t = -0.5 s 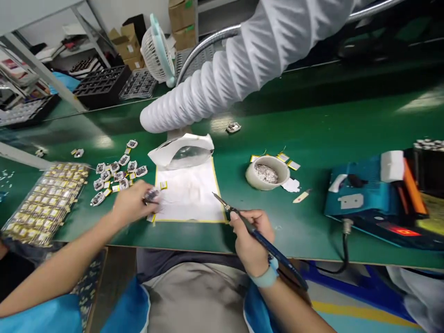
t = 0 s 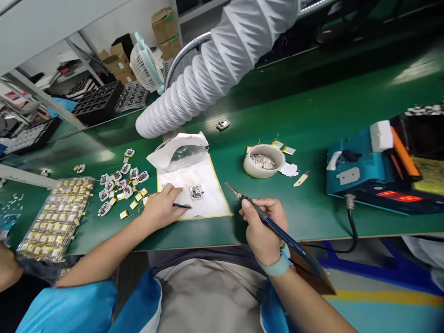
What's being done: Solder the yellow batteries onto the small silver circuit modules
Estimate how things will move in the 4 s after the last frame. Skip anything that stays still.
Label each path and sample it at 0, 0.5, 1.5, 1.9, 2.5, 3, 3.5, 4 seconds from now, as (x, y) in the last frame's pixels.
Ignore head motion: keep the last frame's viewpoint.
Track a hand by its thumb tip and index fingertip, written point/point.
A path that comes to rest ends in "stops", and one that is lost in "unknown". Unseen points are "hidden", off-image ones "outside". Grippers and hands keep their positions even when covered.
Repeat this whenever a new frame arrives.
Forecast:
dark blue soldering iron: (267, 221) (253, 216) (228, 208) stops
thin dark tweezers: (180, 205) (175, 210) (188, 203) (188, 203) (187, 202) (187, 201) (153, 211) (151, 206)
left hand: (186, 205)/(183, 192) (179, 196)/(183, 192) (182, 193)/(186, 194) (183, 193)/(186, 194) (183, 192)/(185, 194) (183, 191)/(186, 193) (147, 208)/(157, 205) (155, 210)/(157, 207)

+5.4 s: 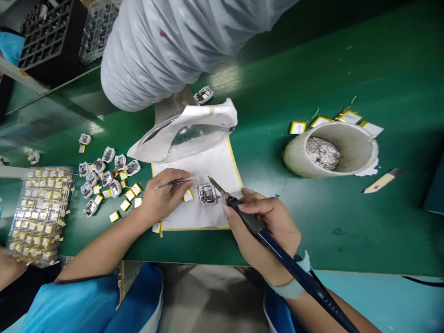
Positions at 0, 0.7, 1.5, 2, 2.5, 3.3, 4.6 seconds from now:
thin dark tweezers: (175, 183) (173, 184) (177, 187) (173, 183) (176, 187) (174, 186) (177, 192)
left hand: (191, 181)/(192, 180) (195, 188)/(195, 185) (198, 190)/(198, 188) (194, 188)/(193, 182) (198, 188)/(198, 187) (197, 190)/(196, 187) (199, 191)/(201, 188)

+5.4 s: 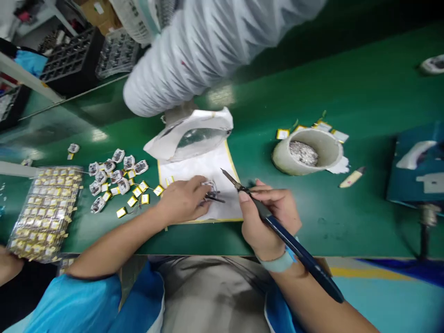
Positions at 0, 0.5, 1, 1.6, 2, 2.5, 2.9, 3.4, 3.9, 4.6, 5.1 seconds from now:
dark blue soldering iron: (271, 220) (255, 211) (271, 224) (297, 245) (348, 220) (265, 218) (261, 219) (256, 219) (258, 218) (256, 221) (268, 226)
thin dark tweezers: (214, 198) hidden hidden (213, 189) (179, 201) (191, 202) (195, 199) (196, 197) (196, 196) (193, 194) (157, 223)
small silver circuit module: (209, 188) (123, 144) (115, 133) stops
left hand: (207, 201)/(211, 189) (135, 152)/(132, 144) (157, 138)/(155, 133) (215, 203)/(204, 189) (175, 199)/(175, 197) (188, 196)/(190, 193) (195, 193)/(196, 190) (193, 191)/(196, 190) (193, 190)/(196, 190) (190, 187)/(192, 187) (159, 220)/(166, 213)
right hand: (241, 193)/(250, 198) (233, 198)/(247, 204) unknown

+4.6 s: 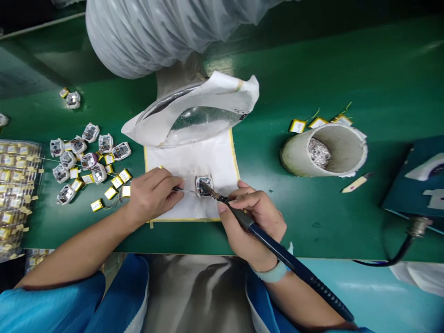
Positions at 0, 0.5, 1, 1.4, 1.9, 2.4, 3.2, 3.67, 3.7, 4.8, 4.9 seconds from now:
dark blue soldering iron: (256, 230) (269, 237) (275, 238) (264, 232) (258, 229) stops
thin dark tweezers: (182, 189) (138, 221) (179, 206) (177, 180) (169, 178) (171, 179) stops
small yellow-edged battery: hidden (144, 216) (182, 197) (190, 192) stops
left hand: (179, 180)/(182, 181) (141, 218)/(150, 209) (174, 200)/(184, 190) (184, 183)/(199, 171) (193, 182)/(194, 180) stops
right hand: (220, 202)/(231, 209) (227, 204)/(243, 211) (232, 201)/(248, 211) (227, 199)/(242, 207) (223, 200)/(235, 207) stops

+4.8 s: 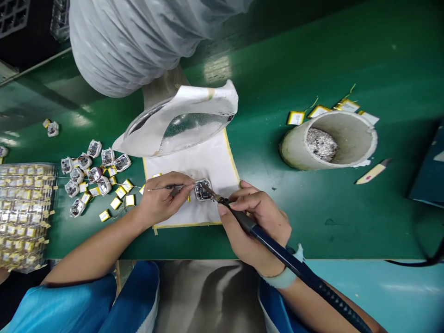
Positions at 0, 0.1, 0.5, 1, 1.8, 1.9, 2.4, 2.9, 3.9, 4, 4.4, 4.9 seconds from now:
dark blue soldering iron: (257, 231) (257, 231) (256, 232) (262, 232) (255, 232) (254, 231) (278, 237) (268, 230) (287, 240) (286, 239) (273, 234) (256, 230)
thin dark tweezers: (171, 187) (171, 187) (171, 188) (171, 187) (171, 190) (172, 190) (148, 187) (126, 184) (203, 176) (188, 176) (169, 200) (185, 194)
small silver circuit module: (203, 190) (203, 190) (203, 190) (203, 190) (203, 190) (203, 190) (203, 190) (130, 187) (66, 139) stops
small yellow-edged battery: (187, 199) (187, 199) (187, 198) hidden hidden hidden (184, 197) (115, 195) (78, 121) stops
left hand: (193, 186)/(194, 185) (193, 187)/(194, 185) (193, 187)/(195, 185) (193, 188)/(195, 188) (193, 188)/(194, 184) (193, 188)/(194, 185) (184, 192)/(196, 182) (135, 187)/(135, 172) (203, 188)/(196, 178) (197, 185)/(189, 175) (171, 195)/(174, 194) (184, 187)/(184, 187)
right hand: (221, 204)/(234, 212) (220, 204)/(232, 211) (221, 204)/(233, 212) (225, 203)/(238, 211) (219, 204)/(230, 212) (219, 204)/(230, 212) (235, 200)/(248, 208) (231, 204)/(244, 206) (243, 199)/(254, 206) (245, 200)/(255, 206) (232, 201)/(243, 207) (221, 201)/(231, 208)

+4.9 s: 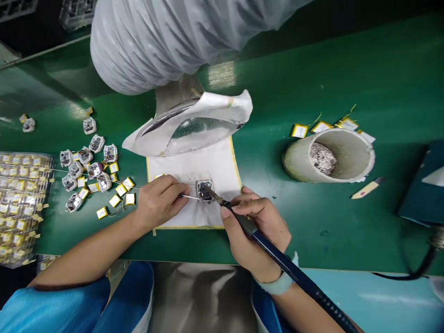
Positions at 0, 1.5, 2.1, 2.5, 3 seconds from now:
dark blue soldering iron: (258, 237) (271, 247) (272, 244) (255, 237) (262, 232)
thin dark tweezers: (187, 196) (134, 202) (159, 187) (176, 211) (167, 186)
small yellow-edged battery: (157, 183) (157, 183) (181, 198) (201, 209) (174, 188)
left hand: (187, 189)/(187, 188) (135, 197)/(142, 194) (159, 187)/(165, 181) (208, 217)/(197, 211) (176, 191)/(177, 185)
right hand: (224, 206)/(234, 214) (227, 210)/(243, 216) (233, 209)/(244, 211) (211, 218)/(230, 205) (227, 206)/(242, 202)

